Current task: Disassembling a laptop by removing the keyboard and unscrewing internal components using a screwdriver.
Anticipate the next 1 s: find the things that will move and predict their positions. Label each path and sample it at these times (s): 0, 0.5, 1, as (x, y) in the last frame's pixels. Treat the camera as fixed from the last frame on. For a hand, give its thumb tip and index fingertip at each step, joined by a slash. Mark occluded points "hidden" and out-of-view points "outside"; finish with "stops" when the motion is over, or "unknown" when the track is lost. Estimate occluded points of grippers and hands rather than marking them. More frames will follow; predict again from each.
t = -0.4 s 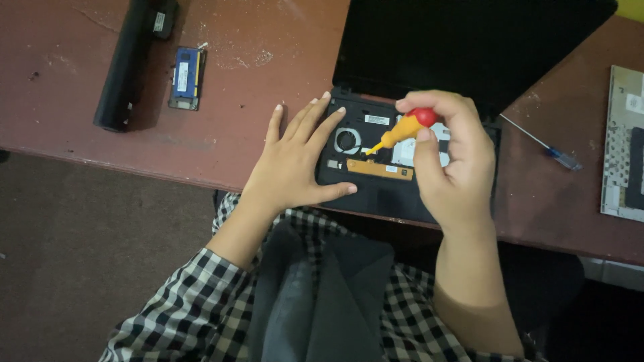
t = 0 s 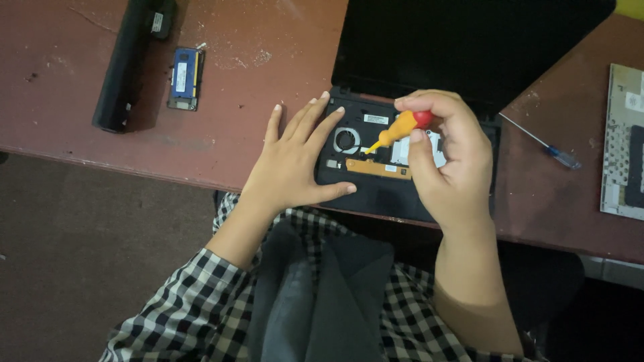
yellow-orange screwdriver with red cap: (399, 130) (426, 132) (440, 134)
left hand: (356, 188)/(340, 111) (365, 172)/(360, 141) (248, 109)/(245, 101)
right hand: (418, 124)/(404, 104) (454, 130)/(457, 111) (470, 135)/(479, 114)

